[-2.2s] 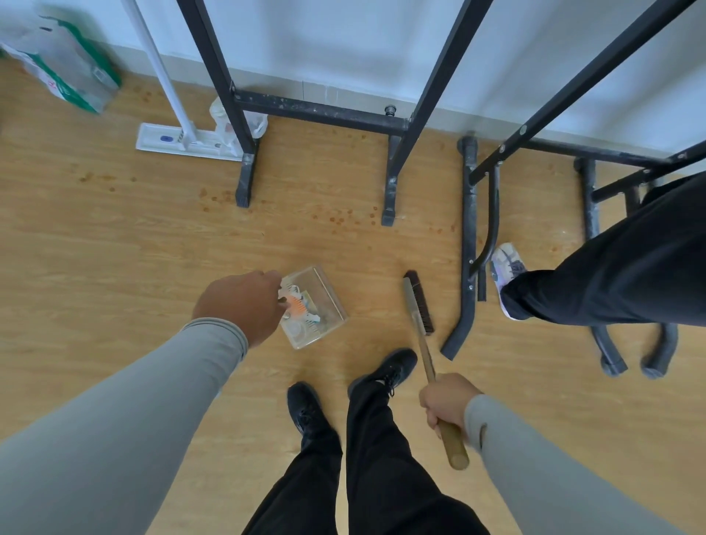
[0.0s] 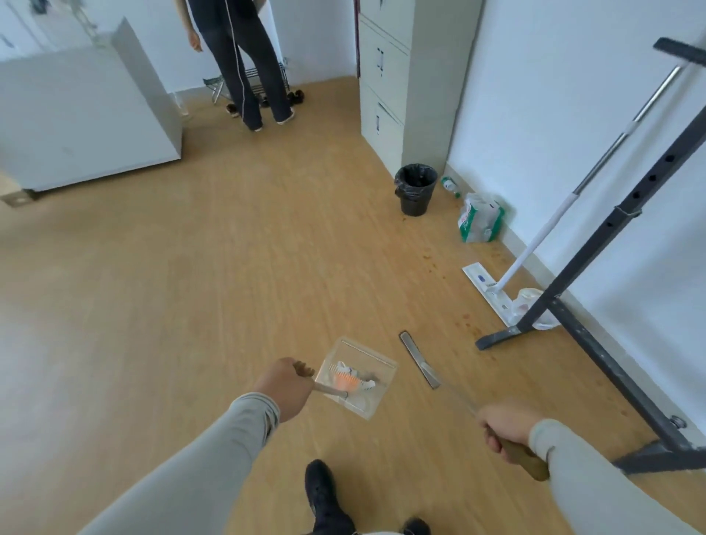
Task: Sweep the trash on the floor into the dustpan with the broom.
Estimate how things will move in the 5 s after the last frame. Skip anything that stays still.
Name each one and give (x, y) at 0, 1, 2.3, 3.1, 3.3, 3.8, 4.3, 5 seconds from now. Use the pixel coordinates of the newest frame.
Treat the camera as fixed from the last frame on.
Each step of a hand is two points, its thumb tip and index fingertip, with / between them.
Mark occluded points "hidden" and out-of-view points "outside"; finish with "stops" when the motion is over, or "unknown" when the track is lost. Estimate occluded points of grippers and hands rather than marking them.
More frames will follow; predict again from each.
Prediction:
long-handled broom with wooden grip: (458, 399) (309, 318) (266, 262) (201, 243) (194, 234) (219, 207) (245, 174) (253, 154)
clear long-handled dustpan: (353, 378) (229, 329) (180, 294) (119, 275) (114, 263) (147, 222) (182, 180) (192, 149)
clump of paper scraps and trash: (355, 378) (231, 327) (182, 292) (120, 275) (115, 263) (147, 222) (182, 180) (191, 149)
left hand: (307, 379)/(309, 379) (187, 342)/(190, 342) (132, 310)/(144, 318) (76, 284)/(90, 295) (77, 273)/(90, 284) (105, 226)/(115, 236) (139, 178)/(144, 188) (169, 146)/(170, 155)
right hand: (493, 435)/(495, 439) (329, 336)/(330, 344) (289, 266)/(290, 269) (221, 245)/(222, 248) (212, 236)/(213, 240) (229, 209)/(230, 213) (253, 178)/(254, 185) (259, 159)/(256, 160)

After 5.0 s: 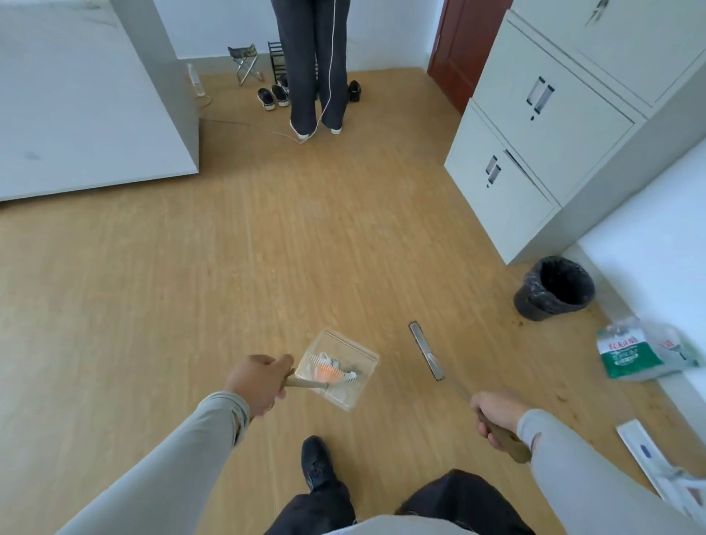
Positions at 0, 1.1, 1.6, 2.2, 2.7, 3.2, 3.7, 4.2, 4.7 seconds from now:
long-handled broom with wooden grip: (459, 387) (439, 299) (434, 299) (437, 308) (432, 354) (393, 359) (362, 360) (411, 302) (428, 236)
clear long-handled dustpan: (334, 371) (366, 303) (356, 296) (355, 300) (334, 330) (312, 340) (305, 339) (314, 318) (359, 236)
clump of paper scraps and trash: (332, 370) (364, 303) (354, 295) (353, 299) (333, 327) (311, 340) (304, 339) (310, 317) (357, 235)
left hand: (285, 362)/(286, 385) (353, 307)/(348, 310) (348, 303)/(347, 306) (345, 302)/(343, 307) (312, 327)/(306, 328) (299, 347)/(295, 349) (295, 346)/(291, 346) (295, 301)/(287, 306) (342, 236)/(333, 242)
right hand: (480, 413)/(480, 424) (453, 319)/(449, 319) (465, 319)/(458, 317) (469, 330)/(463, 323) (439, 378)/(437, 382) (419, 395)/(421, 384) (389, 382)/(385, 386) (420, 322)/(420, 329) (440, 247)/(438, 248)

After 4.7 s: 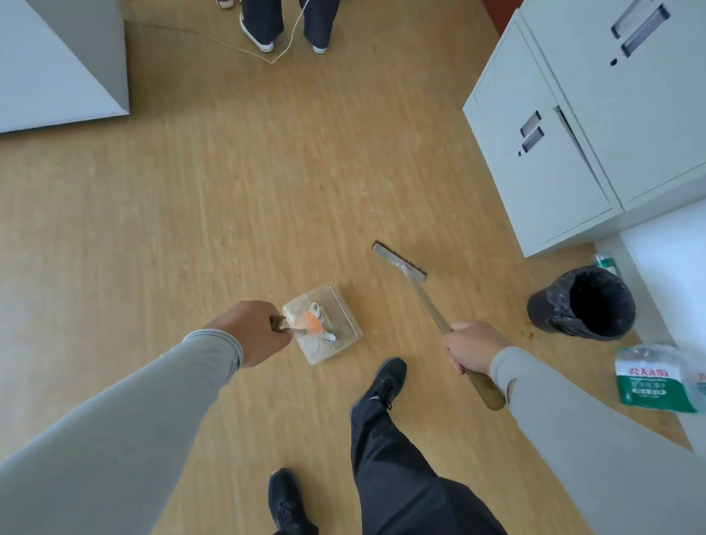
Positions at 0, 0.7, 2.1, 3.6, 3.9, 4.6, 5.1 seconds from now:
long-handled broom with wooden grip: (432, 311) (427, 267) (421, 283) (502, 132) (470, 148) (497, 67) (487, 47)
clear long-handled dustpan: (320, 325) (328, 274) (322, 275) (416, 120) (401, 105) (364, 63) (375, 20)
clump of paper scraps and trash: (317, 322) (324, 273) (318, 274) (416, 116) (399, 100) (362, 57) (375, 15)
left hand: (290, 330)/(275, 337) (303, 279)/(294, 288) (303, 283)/(295, 291) (393, 116)/(388, 120) (389, 102)/(382, 108) (340, 54)/(334, 60) (347, 19)/(342, 23)
right hand: (450, 347)/(446, 327) (463, 298)/(458, 284) (464, 296)/(459, 301) (491, 155)/(485, 150) (483, 165)/(474, 176) (510, 96)/(517, 89) (489, 64)/(489, 50)

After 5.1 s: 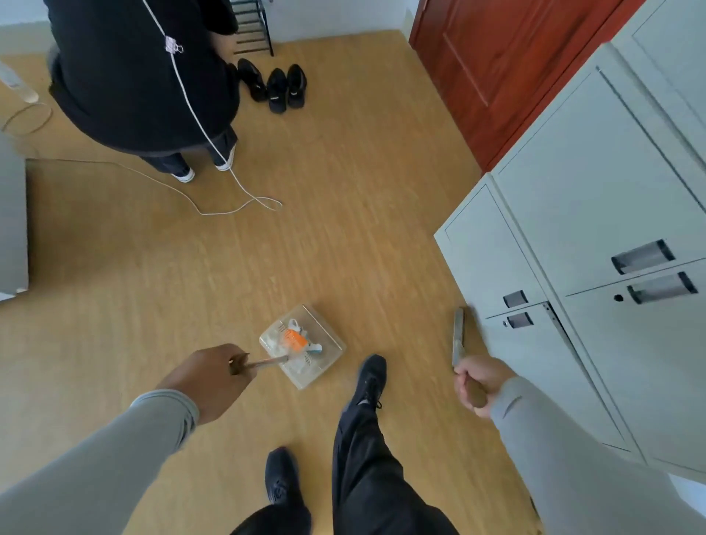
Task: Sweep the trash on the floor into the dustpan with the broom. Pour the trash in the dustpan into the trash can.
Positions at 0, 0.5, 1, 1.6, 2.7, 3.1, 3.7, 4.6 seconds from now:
long-handled broom with wooden grip: (462, 359) (439, 280) (386, 297) (438, 510) hidden hidden outside outside
clear long-handled dustpan: (299, 347) (306, 282) (308, 286) (293, 396) hidden hidden outside outside
clump of paper scraps and trash: (298, 339) (304, 275) (306, 279) (288, 390) hidden hidden outside outside
left hand: (254, 365)/(247, 371) (276, 280)/(272, 289) (276, 287)/(272, 296) (244, 367)/(238, 376) unknown
right hand: (467, 384)/(466, 376) (477, 328)/(470, 306) (411, 337)/(401, 323) outside unknown

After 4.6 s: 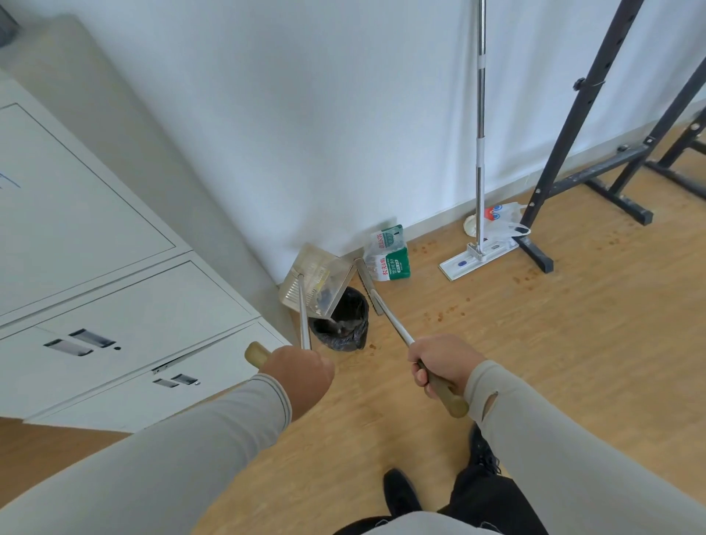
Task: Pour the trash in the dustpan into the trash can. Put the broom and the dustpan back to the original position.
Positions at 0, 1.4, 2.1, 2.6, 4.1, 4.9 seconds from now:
long-handled broom with wooden grip: (402, 330) (398, 334) (397, 333) (396, 329) (538, 160) (435, 145)
clear long-handled dustpan: (314, 285) (324, 281) (320, 286) (315, 285) (466, 244) (420, 226)
clump of paper scraps and trash: (321, 295) hidden hidden hidden hidden (358, 268)
left hand: (299, 371)/(310, 366) (301, 379)/(309, 384) (297, 382)/(305, 385) (298, 376)/(304, 375) (427, 231)/(429, 230) (429, 219)/(427, 227)
right hand: (414, 361)/(411, 357) (409, 360)/(405, 357) (411, 361)/(408, 359) (408, 356)/(408, 352) (526, 120)/(520, 123) (432, 123)/(442, 131)

